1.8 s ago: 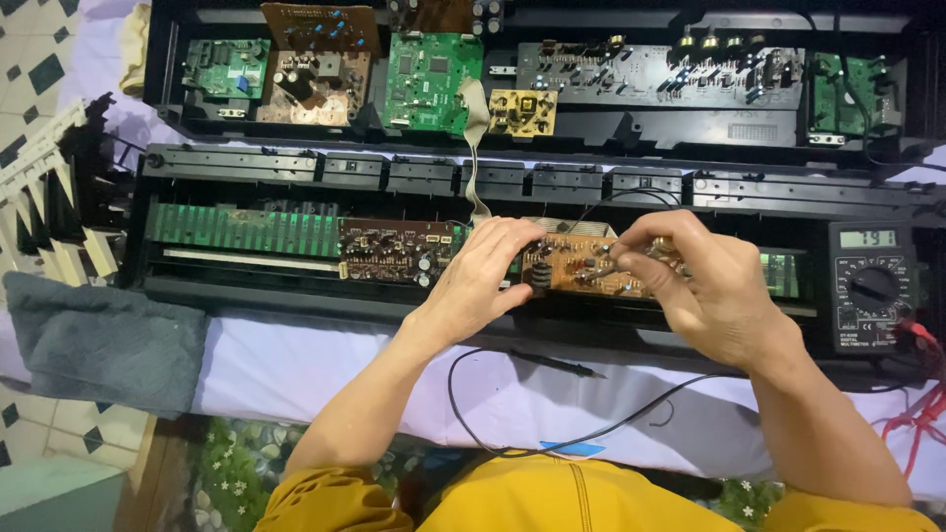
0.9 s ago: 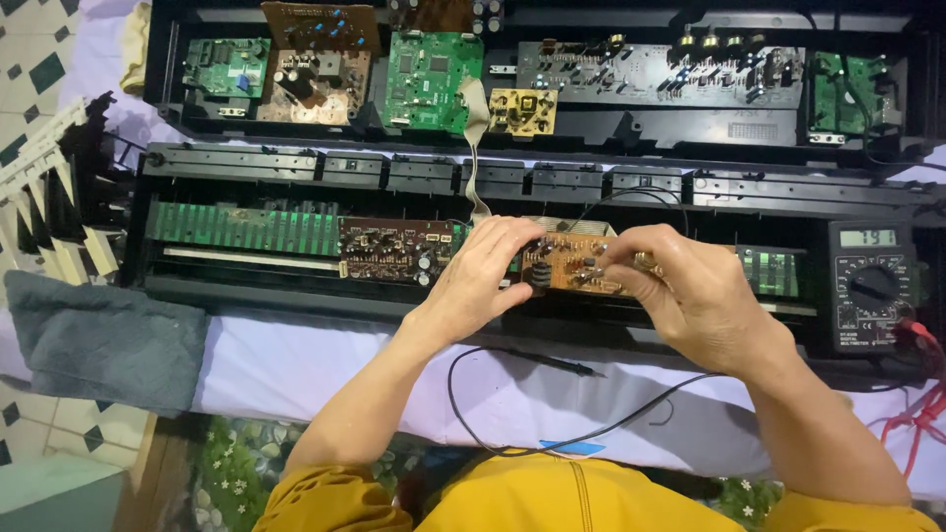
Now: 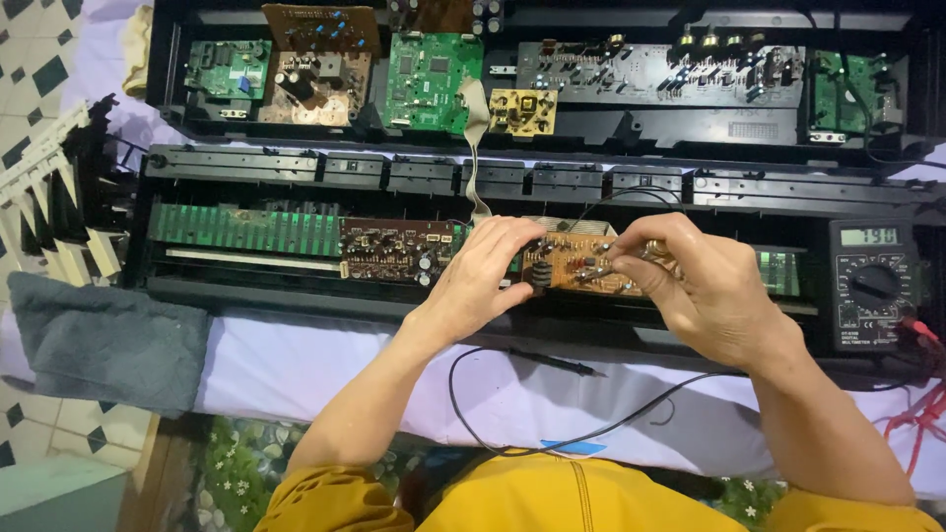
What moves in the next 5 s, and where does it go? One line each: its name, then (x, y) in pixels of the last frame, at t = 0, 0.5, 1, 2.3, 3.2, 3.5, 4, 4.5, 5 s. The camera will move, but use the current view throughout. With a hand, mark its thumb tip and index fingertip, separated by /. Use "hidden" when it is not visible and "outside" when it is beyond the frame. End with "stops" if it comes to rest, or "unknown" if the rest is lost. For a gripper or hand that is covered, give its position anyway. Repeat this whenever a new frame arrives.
right hand: (623, 266)/(626, 245) (619, 265)/(629, 245) (610, 268)/(625, 248) (609, 271)/(621, 252) (622, 275)/(627, 254) (623, 268)/(630, 248) (636, 266)/(642, 246) (614, 284)/(612, 266) (592, 311)/(588, 298)

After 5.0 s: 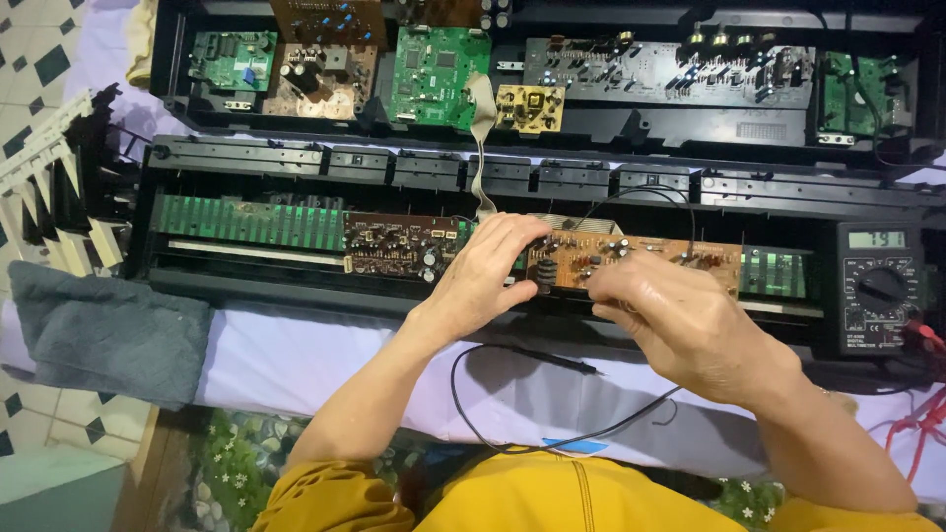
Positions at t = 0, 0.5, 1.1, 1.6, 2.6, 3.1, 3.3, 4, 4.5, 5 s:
small metal screwdriver with brass cap: hidden hidden (656, 256) (654, 236) (645, 234) (648, 232) (655, 235) (653, 235) (646, 241) (641, 246)
right hand: (599, 310)/(595, 297) (601, 302)/(599, 292) (661, 261)/(660, 237) (656, 242)/(652, 228) (642, 241)/(645, 226) (638, 230)/(655, 213) (651, 234)/(662, 221) (652, 233)/(650, 228) (648, 239)/(645, 230) (640, 254)/(640, 241)

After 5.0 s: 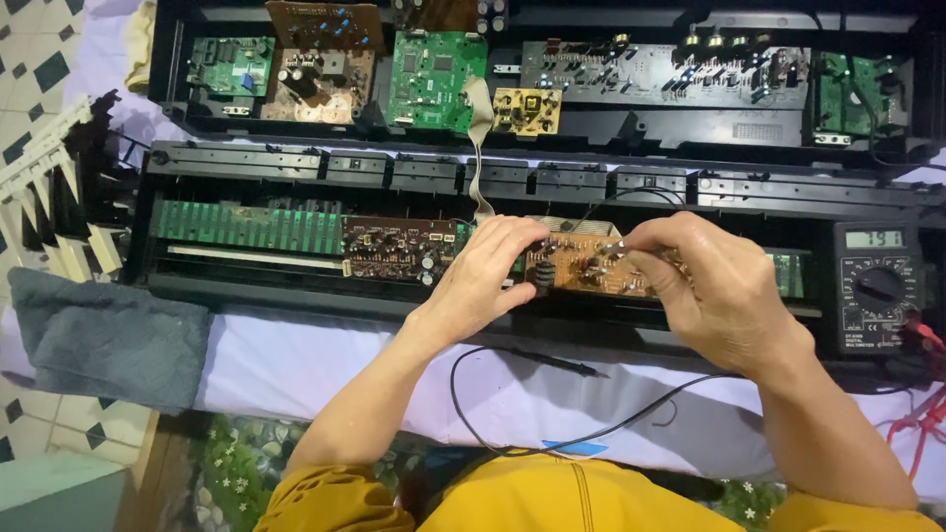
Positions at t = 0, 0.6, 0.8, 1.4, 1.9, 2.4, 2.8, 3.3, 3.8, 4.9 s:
small metal screwdriver with brass cap: (639, 248) (641, 246) (650, 244) (658, 237) (643, 245) (621, 263) (621, 262) (667, 232) stops
right hand: (637, 256)/(637, 243) (639, 248)/(641, 238) (646, 248)/(643, 234) (657, 236)/(659, 228) (636, 248)/(642, 233) (607, 266)/(613, 249) (606, 267)/(610, 250) (658, 230)/(670, 203) (660, 228)/(666, 202) (669, 238)/(660, 216)

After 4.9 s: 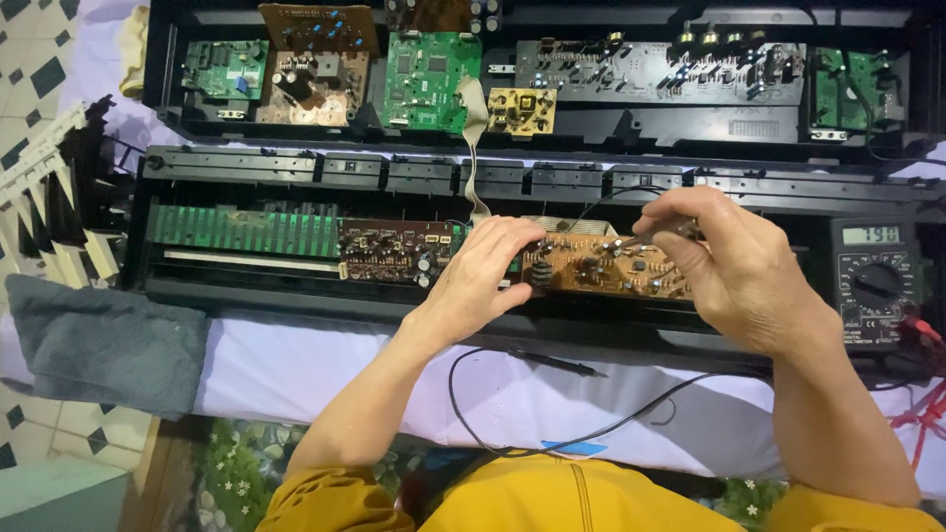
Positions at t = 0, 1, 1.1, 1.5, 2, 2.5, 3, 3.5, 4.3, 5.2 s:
right hand: (664, 237)/(654, 215) (659, 236)/(652, 217) (659, 238)/(651, 221) (658, 241)/(653, 221) (661, 236)/(653, 219) (656, 224)/(664, 197) (656, 234)/(656, 217) (661, 240)/(652, 224) (664, 229)/(664, 207) (652, 248)/(655, 228)

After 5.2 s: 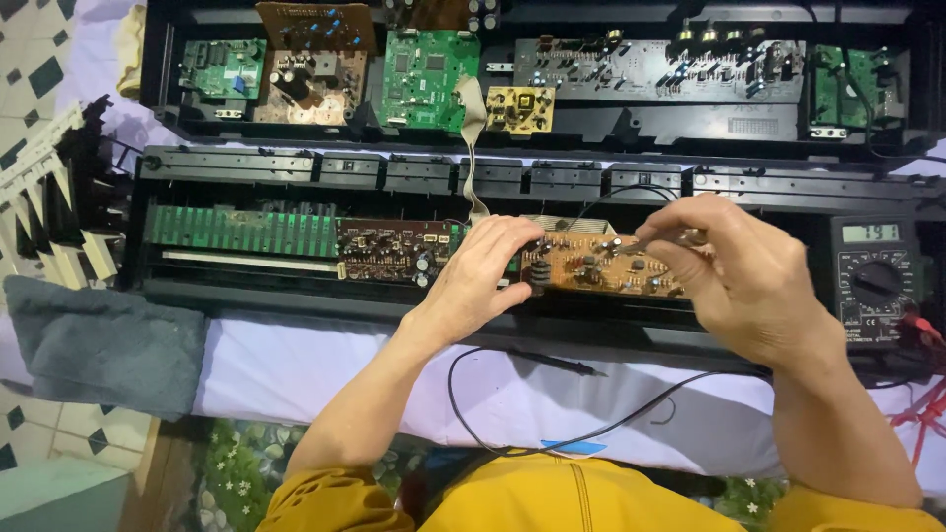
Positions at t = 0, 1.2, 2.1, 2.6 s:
small metal screwdriver with brass cap: (658, 239) (676, 230) (675, 217) (682, 230)
right hand: (651, 247)/(655, 227) (669, 230)/(671, 217) (644, 224)/(674, 200) (669, 236)/(672, 222)

